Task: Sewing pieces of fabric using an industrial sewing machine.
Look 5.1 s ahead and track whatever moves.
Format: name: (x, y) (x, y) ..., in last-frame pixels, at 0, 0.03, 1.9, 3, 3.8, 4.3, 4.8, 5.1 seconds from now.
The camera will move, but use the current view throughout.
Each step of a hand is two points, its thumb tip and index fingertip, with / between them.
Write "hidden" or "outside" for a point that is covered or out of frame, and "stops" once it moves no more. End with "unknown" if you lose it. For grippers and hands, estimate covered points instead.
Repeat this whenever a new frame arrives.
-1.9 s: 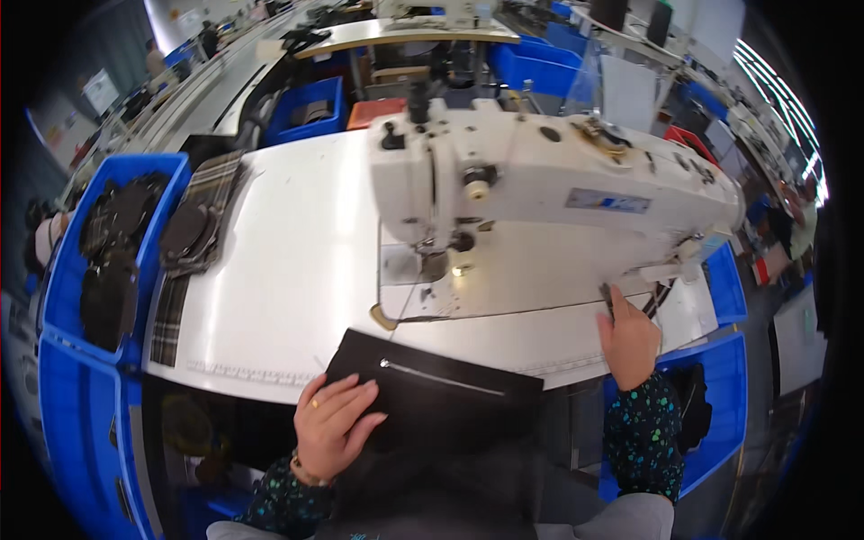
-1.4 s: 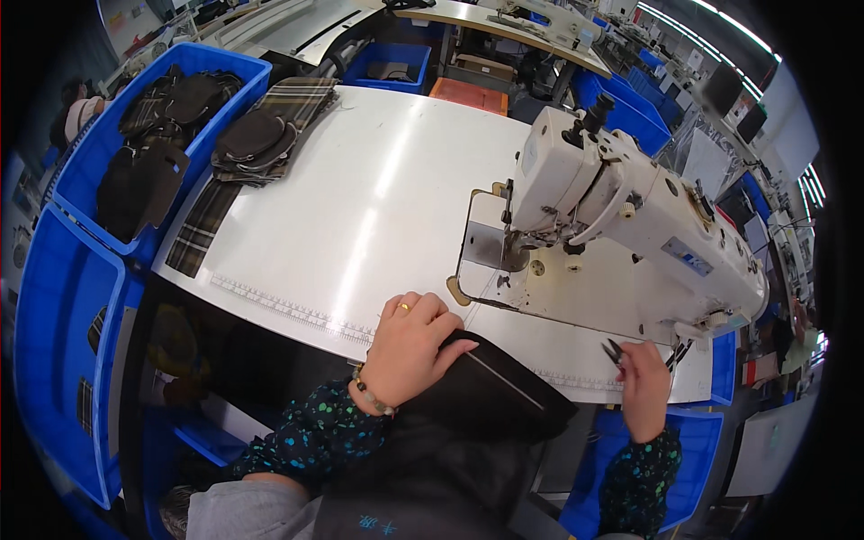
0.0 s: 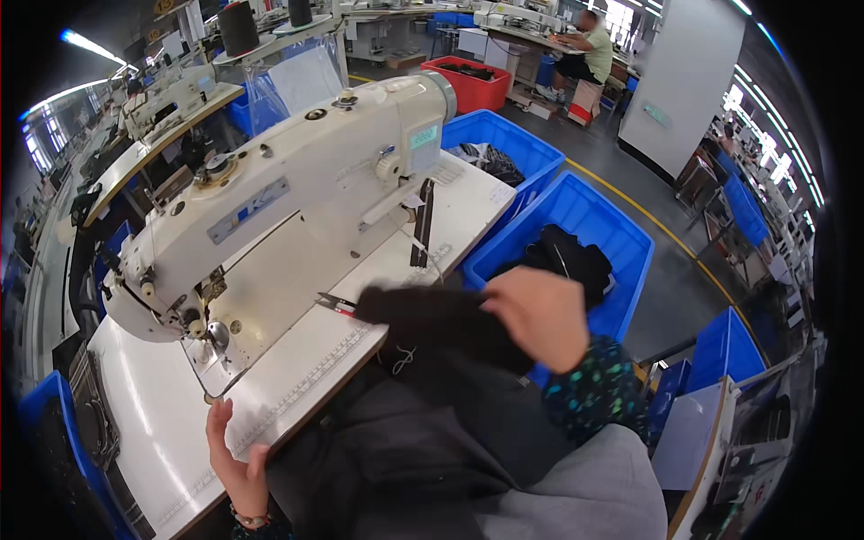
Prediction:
black fabric panel with sewn-in zipper: (443, 324) (485, 298) hidden hidden hidden hidden hidden hidden
red-handled thread snips: (343, 306) (343, 306) (294, 345) (317, 288) stops
plaid fabric strip: hidden hidden (130, 491) (246, 393) (241, 391) (245, 392) (247, 379) (231, 375)
left hand: (268, 444)/(222, 405) (264, 439)/(220, 402) (148, 509)/(151, 510) (209, 359)/(188, 343) (251, 391)/(235, 366) (253, 393)/(233, 362) (246, 378)/(227, 350) (267, 429)/(261, 405)
right hand: (470, 333)/(473, 322) (511, 300)/(516, 291) (322, 334)/(311, 326) (268, 375)/(258, 362) (264, 361)/(248, 358) (266, 361)/(246, 359) (263, 342)/(238, 346) (287, 390)/(265, 395)

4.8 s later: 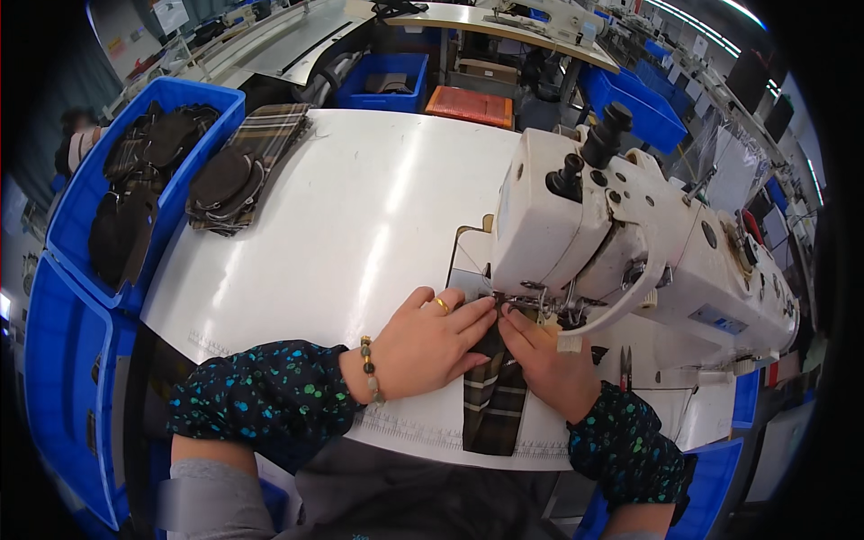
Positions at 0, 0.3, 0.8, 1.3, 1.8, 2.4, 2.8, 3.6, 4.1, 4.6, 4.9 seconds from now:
red-handled thread snips: (626, 371) (626, 371) (626, 371) (626, 371) (658, 395) stops
plaid fabric strip: (494, 382) (498, 372) (498, 374) (493, 374) (494, 375) (498, 372) (498, 378) (484, 388) (480, 396) stops
dark zipper with metal teeth: hidden hidden hidden (637, 444) (659, 427) (531, 411) (490, 381) (493, 383) (490, 389) stops
left hand: (477, 360)/(489, 315) (443, 427)/(468, 407) (454, 419)/(475, 369) (458, 406)/(468, 368) (464, 399)/(479, 360) (473, 397)/(481, 331) (462, 393)/(479, 337) (468, 404)/(481, 334) (471, 414)/(477, 340) (473, 416)/(476, 334) (475, 382)/(481, 286)
right hand: (527, 347)/(503, 324) (507, 421)/(486, 406) (532, 459)/(526, 439) (641, 439)/(651, 414) (663, 414)/(673, 399) (553, 434)/(533, 409) (511, 388)/(484, 367) (506, 377)/(502, 335) (503, 390)/(499, 347) (509, 387)/(493, 340) (509, 380)/(495, 338)

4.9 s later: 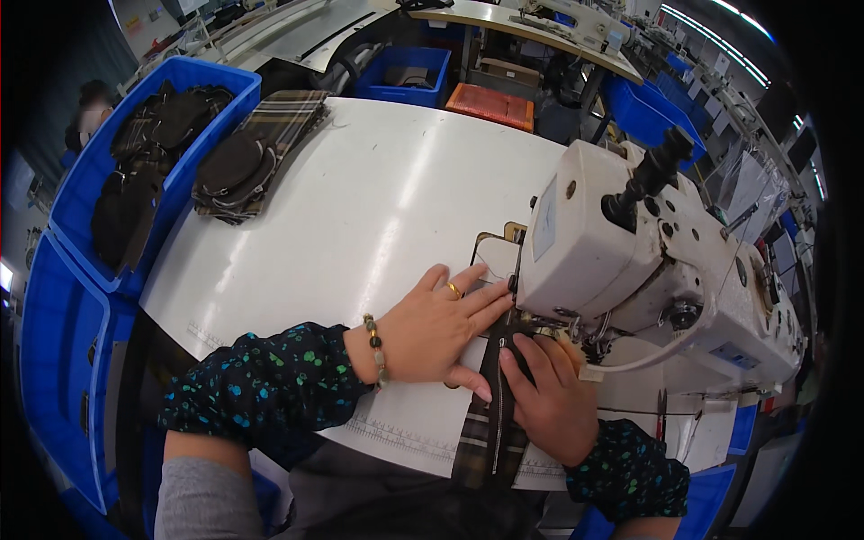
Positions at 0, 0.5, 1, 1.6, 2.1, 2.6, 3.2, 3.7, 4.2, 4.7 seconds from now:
plaid fabric strip: (491, 413) (491, 414) (493, 412) (497, 409) (508, 406) (531, 388) stops
dark zipper with metal teeth: (501, 405) (501, 408) (500, 408) (505, 405) (512, 402) (503, 382) stops
left hand: (484, 396)/(497, 296) (471, 399)/(499, 350) (468, 401)/(496, 349) (482, 395)/(499, 351) (487, 392)/(508, 342) (457, 452)/(494, 424) (462, 439)/(474, 423) (470, 454)/(483, 440) (464, 456)/(481, 440) (462, 461)/(485, 443)
right hand: (518, 395)/(508, 352) (522, 398)/(510, 356) (517, 399)/(508, 356) (525, 402)/(517, 351) (533, 391)/(523, 344) (495, 464)/(495, 444) (484, 469)/(485, 451) (462, 475)/(470, 458) (472, 477)/(476, 461) (490, 471)/(494, 460)

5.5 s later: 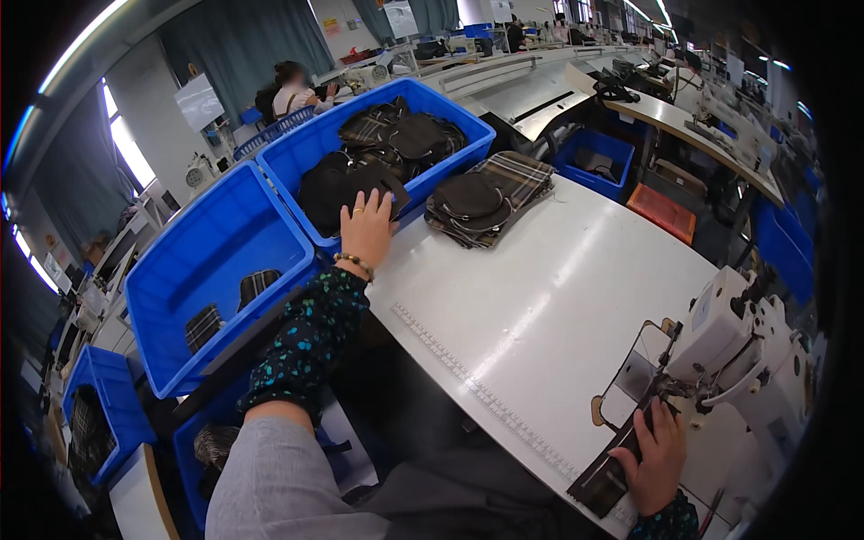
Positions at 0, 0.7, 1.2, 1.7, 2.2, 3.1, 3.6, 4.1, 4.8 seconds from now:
plaid fabric strip: (629, 459) (619, 457) (614, 470) (597, 494) (602, 499) (599, 500) stops
dark zipper with metal teeth: (618, 450) (618, 437) (605, 456) (609, 465) (611, 458) (612, 444) stops
black fabric panel with slot: (351, 192) (570, 418) (571, 446) (584, 451) (580, 452) (584, 427) (593, 425) stops
left hand: (399, 230)/(391, 195) (594, 412)/(593, 390) (628, 412)/(620, 400) (608, 446)/(645, 413) (615, 433)/(643, 403) (630, 394)/(645, 368) (603, 437)/(634, 405) (607, 430)/(636, 405) (608, 426)/(636, 403)
right hand: (610, 455)/(642, 416) (597, 460)/(634, 416) (602, 457)/(633, 418) (595, 465)/(635, 423) (587, 473)/(635, 419) stops

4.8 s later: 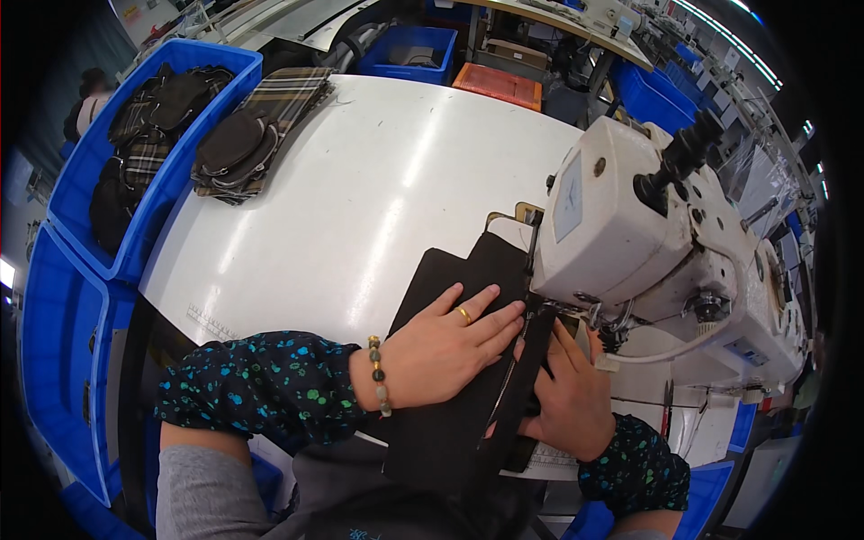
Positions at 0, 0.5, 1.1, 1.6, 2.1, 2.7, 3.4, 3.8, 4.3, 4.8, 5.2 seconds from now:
plaid fabric strip: (520, 451) (520, 451) (525, 436) (528, 425) (528, 421) (544, 382) (544, 382) (547, 378) stops
left hand: (487, 360)/(515, 321) (496, 359)/(518, 318) (495, 365)/(516, 321) (496, 357)/(513, 313) (497, 356)/(514, 311) (482, 424)/(506, 358) (450, 446)/(479, 425) (450, 436)/(476, 415) (447, 464)/(486, 442) (440, 456)/(468, 441) (440, 463)/(470, 445)
right hand: (488, 424)/(524, 347) (493, 419)/(522, 346) (520, 387)/(541, 339) (507, 389)/(531, 324) (508, 386)/(531, 323) (504, 535)/(498, 520) outside (483, 458)/(486, 444) (485, 469)/(495, 467) (493, 464)/(490, 454) (490, 465)/(490, 463)

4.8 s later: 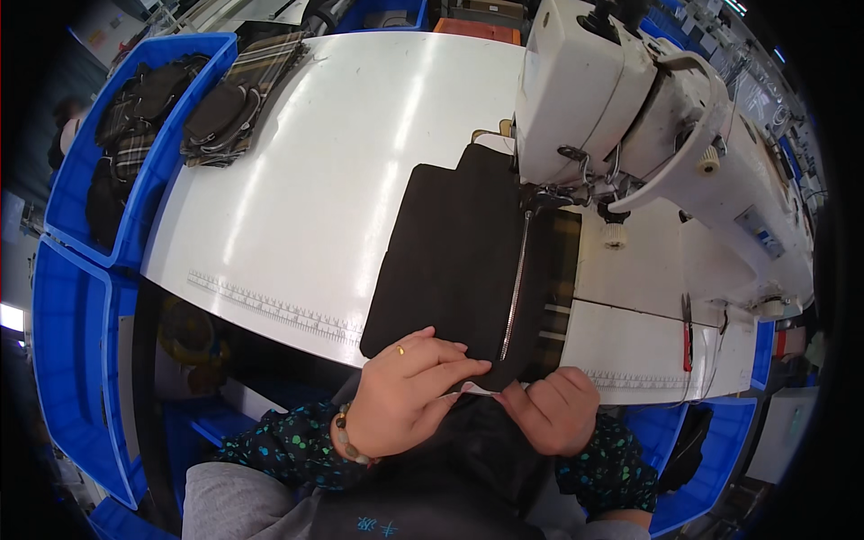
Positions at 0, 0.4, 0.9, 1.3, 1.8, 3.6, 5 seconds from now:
black fabric panel with slot: (456, 273) (455, 273) (454, 276) (453, 275) (455, 276) (464, 280) (475, 291)
left hand: (456, 387)/(484, 364) (457, 395)/(487, 368) (452, 399)/(492, 375) (452, 398)/(490, 376) (486, 429)/(493, 378) (519, 308)/(520, 233) (523, 310)/(524, 243)
right hand: (515, 394)/(510, 381) (512, 395)/(511, 392) (507, 403)/(523, 414) (504, 405)/(520, 412) (526, 385)/(541, 370) unknown

